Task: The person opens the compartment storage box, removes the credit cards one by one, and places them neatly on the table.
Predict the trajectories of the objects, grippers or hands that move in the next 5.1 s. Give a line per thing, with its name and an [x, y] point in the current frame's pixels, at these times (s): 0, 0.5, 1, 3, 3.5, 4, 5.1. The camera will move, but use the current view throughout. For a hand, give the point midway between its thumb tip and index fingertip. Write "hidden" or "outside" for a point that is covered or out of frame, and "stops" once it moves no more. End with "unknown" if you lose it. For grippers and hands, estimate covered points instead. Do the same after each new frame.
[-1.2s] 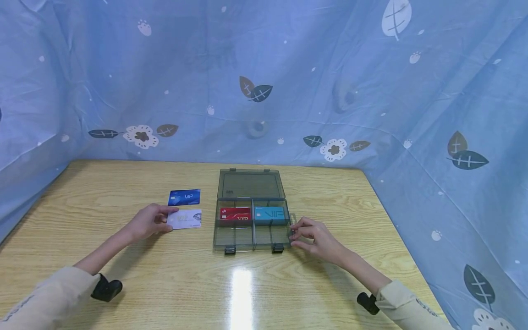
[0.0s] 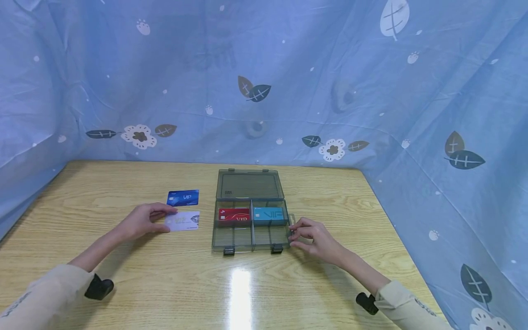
left hand: [173, 221] [183, 205] [217, 206] unknown

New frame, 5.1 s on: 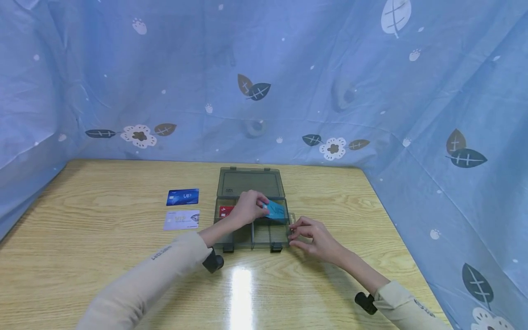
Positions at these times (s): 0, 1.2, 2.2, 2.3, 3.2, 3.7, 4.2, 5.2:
turquoise VIP card: [272, 210] [266, 208] [262, 204] [262, 204] [249, 218] [236, 227] [222, 233] [192, 241]
left hand: [271, 209] [262, 206] [255, 204] [254, 204] [240, 217] [226, 225] [211, 231] [180, 240]

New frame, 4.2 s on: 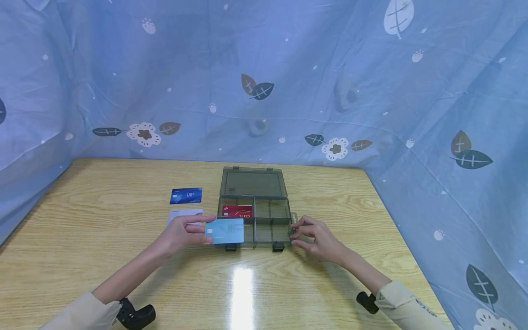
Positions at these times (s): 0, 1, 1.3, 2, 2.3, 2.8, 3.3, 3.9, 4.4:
turquoise VIP card: [224, 231] [195, 238] [189, 242] [177, 245] [175, 245] [176, 244] [180, 244] stops
left hand: [214, 229] [183, 237] [177, 241] [167, 246] [165, 246] [167, 244] [170, 243] [171, 246] [174, 249]

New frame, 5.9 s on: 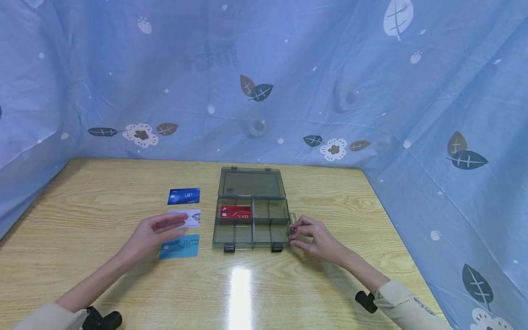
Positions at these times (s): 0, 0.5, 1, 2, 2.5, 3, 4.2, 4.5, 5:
left hand: [184, 224] [207, 216] [219, 213] [226, 211] [227, 216] [226, 213] [236, 201] stops

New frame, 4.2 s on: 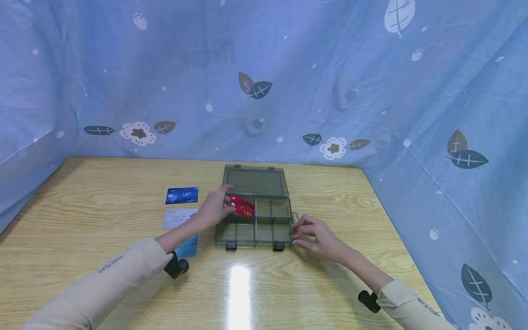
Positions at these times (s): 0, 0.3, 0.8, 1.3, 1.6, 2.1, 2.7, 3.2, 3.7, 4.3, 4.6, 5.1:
red VIP card: [241, 206] [241, 207] [241, 207] [240, 205] [239, 208] [234, 208] [228, 214] [220, 220] [212, 228] [206, 238] [202, 244] [191, 254]
left hand: [235, 201] [237, 206] [235, 204] [233, 202] [230, 206] [226, 207] [217, 213] [209, 219] [201, 226] [195, 236] [190, 244] [179, 254]

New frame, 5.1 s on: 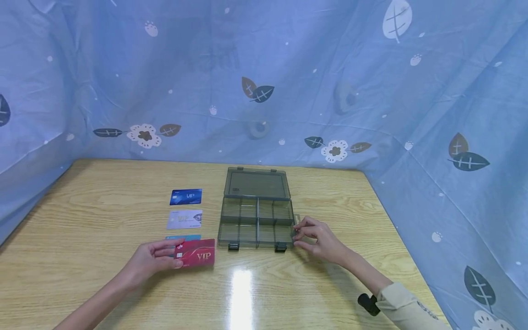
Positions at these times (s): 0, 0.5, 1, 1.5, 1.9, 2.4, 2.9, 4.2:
red VIP card: [194, 253] [185, 263] [179, 270] [176, 273] stops
left hand: [183, 253] [173, 262] [166, 268] [163, 273] [165, 276] [166, 278] [167, 276] [171, 280]

